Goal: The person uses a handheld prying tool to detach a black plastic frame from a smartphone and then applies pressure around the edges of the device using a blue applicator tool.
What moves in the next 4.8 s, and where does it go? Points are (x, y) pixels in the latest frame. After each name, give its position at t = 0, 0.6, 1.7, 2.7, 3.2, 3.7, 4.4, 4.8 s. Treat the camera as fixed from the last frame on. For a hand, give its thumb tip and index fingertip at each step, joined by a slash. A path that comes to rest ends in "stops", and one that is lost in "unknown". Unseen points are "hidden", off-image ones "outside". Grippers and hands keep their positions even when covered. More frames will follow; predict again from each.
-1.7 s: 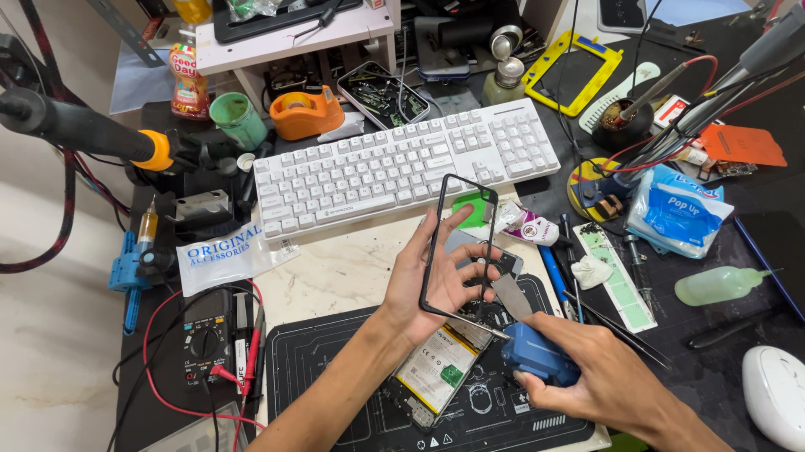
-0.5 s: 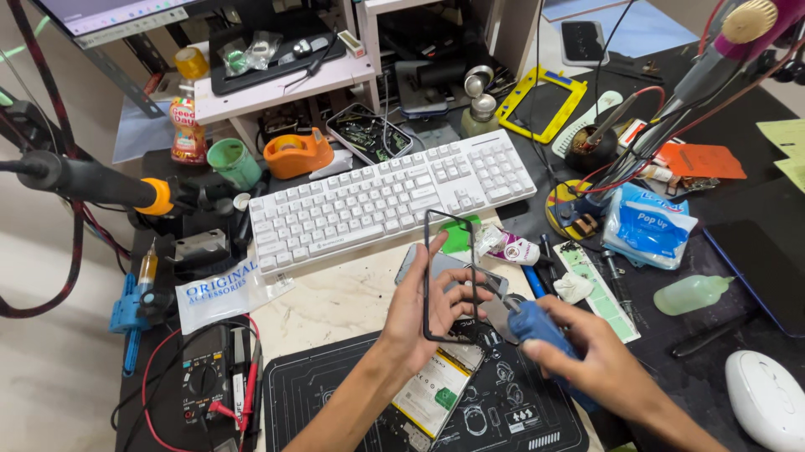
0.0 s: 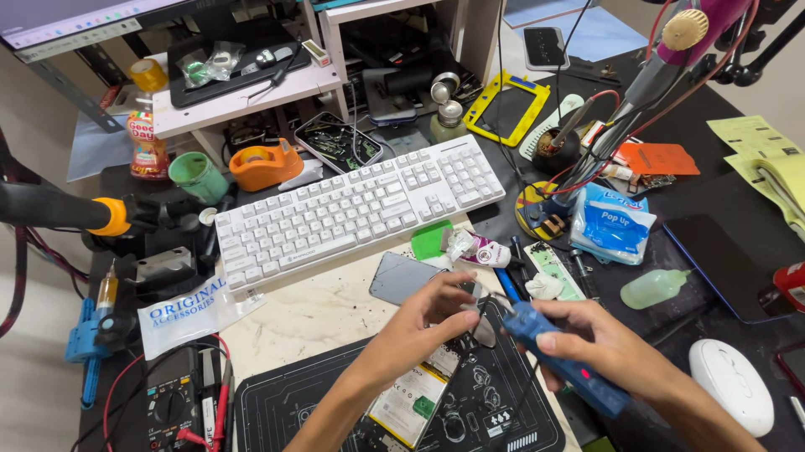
black plastic phone frame: (501, 336) (541, 391) (543, 387) (547, 385) (543, 383) (550, 387) (577, 381) (547, 385)
blue rotary tool with metal rod: (565, 359) (593, 365) (592, 353) (602, 357) (597, 353) (605, 358) (642, 338) (611, 348)
left hand: (475, 316)/(480, 281) (467, 327)/(457, 324) (459, 336)/(446, 333) (459, 328)/(446, 318) (459, 323)/(446, 313) (458, 349)/(440, 331) (398, 317)/(391, 306) (376, 290)/(375, 293)
right hand: (544, 341)/(512, 324) (557, 361)/(530, 345) (568, 373)/(538, 333) (567, 373)/(549, 335) (560, 366)/(545, 335) (577, 381)/(551, 338) (616, 346)/(588, 304) (595, 354)/(567, 336)

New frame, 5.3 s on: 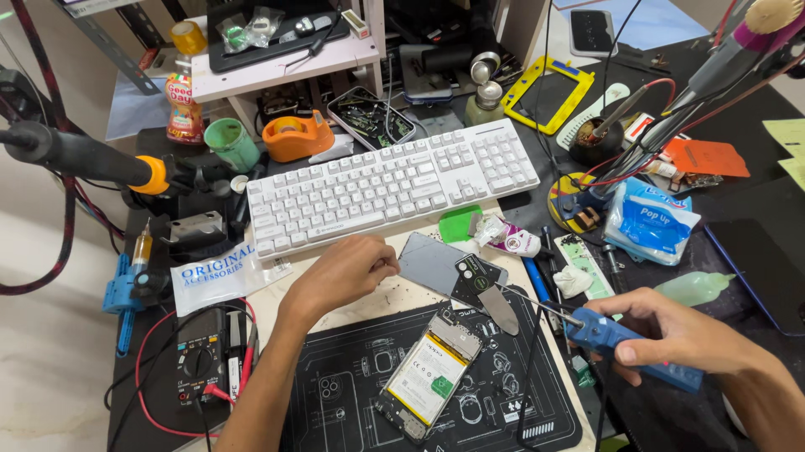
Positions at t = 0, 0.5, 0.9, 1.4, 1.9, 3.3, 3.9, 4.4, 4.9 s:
black plastic phone frame: (563, 380) (553, 395) (495, 394) (504, 251) (525, 228) (479, 332) (448, 325) (449, 341) (451, 345)
blue rotary tool with metal rod: (630, 348) (610, 376) (604, 382) (627, 330) (640, 304) (587, 325) (544, 340) stops
left hand: (393, 273)/(389, 272) (511, 339)/(512, 337) (519, 351)/(519, 342) (458, 247)/(461, 251) (465, 248)/(463, 254) (466, 252)/(515, 259) (426, 257)/(475, 253) (432, 269)/(474, 255) (434, 271)/(471, 251)
right hand: (616, 353)/(580, 315) (607, 392)/(555, 381) (605, 399)/(561, 392) (621, 336)/(568, 291) (647, 276)/(588, 253) (567, 326)/(549, 293) (523, 362)/(528, 312) (517, 355)/(533, 306) (520, 356)/(537, 314)

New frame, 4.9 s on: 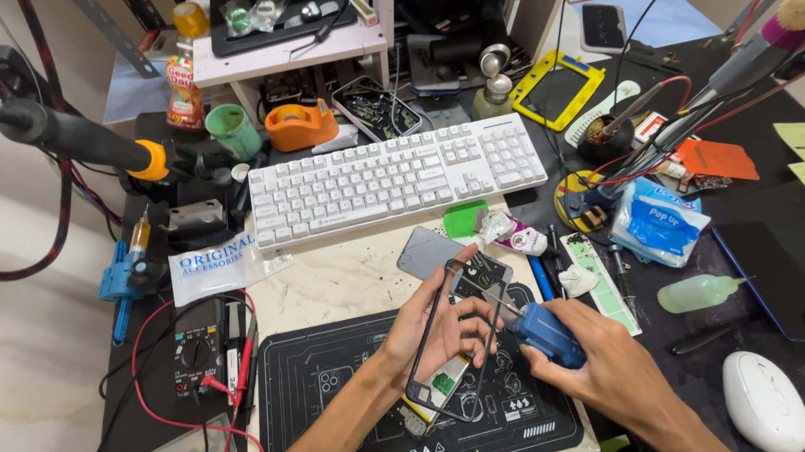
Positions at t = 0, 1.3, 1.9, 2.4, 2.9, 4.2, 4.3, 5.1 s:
black plastic phone frame: (454, 342) (452, 335) (449, 334) (446, 332) (446, 327) (448, 328) (449, 328) (441, 323)
blue rotary tool with metal rod: (548, 335) (543, 341) (538, 352) (535, 355) (535, 351) (540, 335) (542, 331) (529, 357)
left hand: (439, 266)/(477, 247) (434, 264)/(469, 246) (431, 264)/(465, 244) (428, 263)/(461, 244) (426, 259)/(460, 238) (428, 259)/(466, 239) (431, 259)/(468, 240) (419, 255)/(455, 236)
right hand: (524, 355)/(542, 312) (524, 361)/(533, 309) (523, 375)/(528, 321) (518, 382)/(522, 327) (519, 376)/(522, 323) (521, 358)/(532, 306) (523, 353)/(538, 303) (508, 383)/(513, 327)

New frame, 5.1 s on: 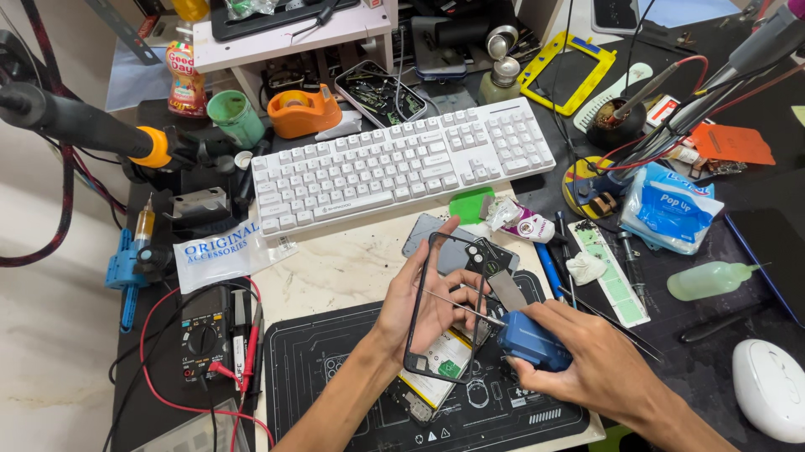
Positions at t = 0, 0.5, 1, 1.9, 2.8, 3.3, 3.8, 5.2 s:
black plastic phone frame: (445, 308) (447, 306) (447, 307) (488, 340) (525, 372) (520, 373) (521, 374) (537, 360)
blue rotary tool with metal rod: (535, 342) (534, 340) (536, 333) (579, 342) (606, 343) (599, 341) (598, 340) (623, 333)
left hand: (423, 240)/(460, 220) (421, 239)/(458, 218) (425, 239)/(462, 219) (487, 277)/(528, 278) (475, 293)/(470, 293) (460, 294)/(453, 296) (462, 298)/(448, 300) (412, 240)/(407, 252)
right hand: (513, 367)/(518, 312) (519, 367)/(520, 312) (516, 358)/(524, 305) (565, 320)/(520, 311) (568, 341)/(544, 331) (562, 338)/(547, 309) (567, 345)/(547, 311) (593, 323)/(572, 291)

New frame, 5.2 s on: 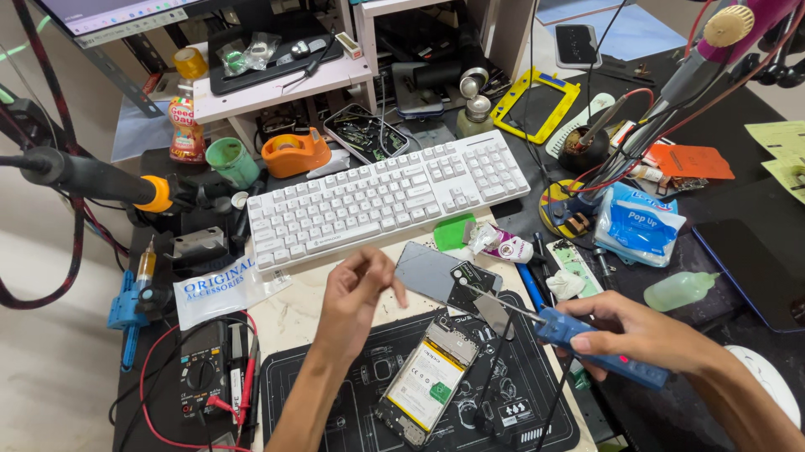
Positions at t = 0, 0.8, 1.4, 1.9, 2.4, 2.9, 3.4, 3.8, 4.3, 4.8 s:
black plastic phone frame: (522, 379) (514, 367) (495, 345) (459, 314) (435, 304) (436, 305) (482, 321) (492, 329) (481, 317) (442, 310)
blue rotary tool with metal rod: (600, 348) (596, 349) (588, 340) (562, 333) (542, 343) (562, 332) (547, 349) (560, 348) (564, 342) (561, 338)
left hand: (393, 269)/(389, 280) (388, 274)/(376, 286) (456, 297)/(505, 295) (430, 276)/(463, 252) (401, 263)/(434, 239) (401, 262)/(450, 248) (521, 372)/(484, 277) (534, 386)/(493, 281) (524, 363)/(484, 280) (457, 300)/(440, 254)
right hand: (569, 339)/(551, 310) (587, 346)/(545, 331) (603, 321)/(542, 318) (546, 336)/(525, 300) (524, 351)/(513, 313) (551, 293)/(518, 298) (571, 295)/(514, 308) (589, 288)/(524, 301) (594, 282)/(526, 295) (576, 286)/(518, 298)

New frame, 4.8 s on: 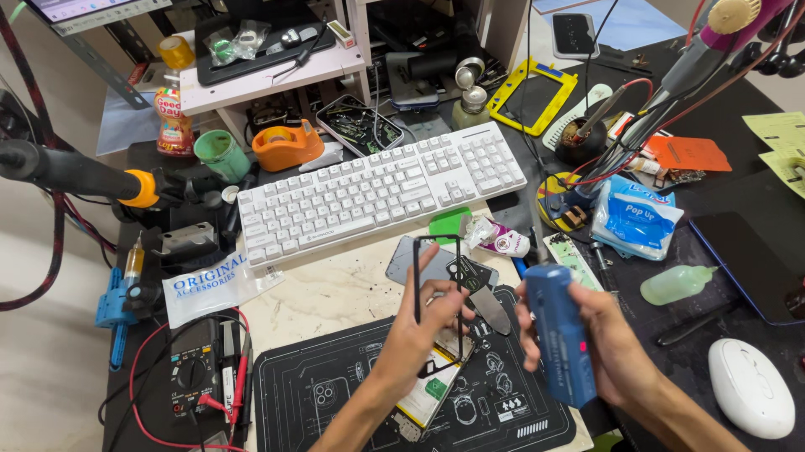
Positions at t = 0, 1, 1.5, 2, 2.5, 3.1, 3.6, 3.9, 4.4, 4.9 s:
blue rotary tool with metal rod: (560, 334) (509, 343) (510, 343) (508, 345) (511, 346) (507, 354) stops
left hand: (454, 296)/(437, 248) (394, 261)/(427, 233) (394, 263)/(423, 232) (398, 264)/(427, 236) (401, 266)/(428, 237) (399, 264)/(425, 235) stops
right hand: (575, 281)/(516, 293) (484, 366)/(495, 315) (489, 366)/(500, 309) (493, 369)/(497, 313) (497, 372)/(498, 317) (494, 381)/(492, 322) stops

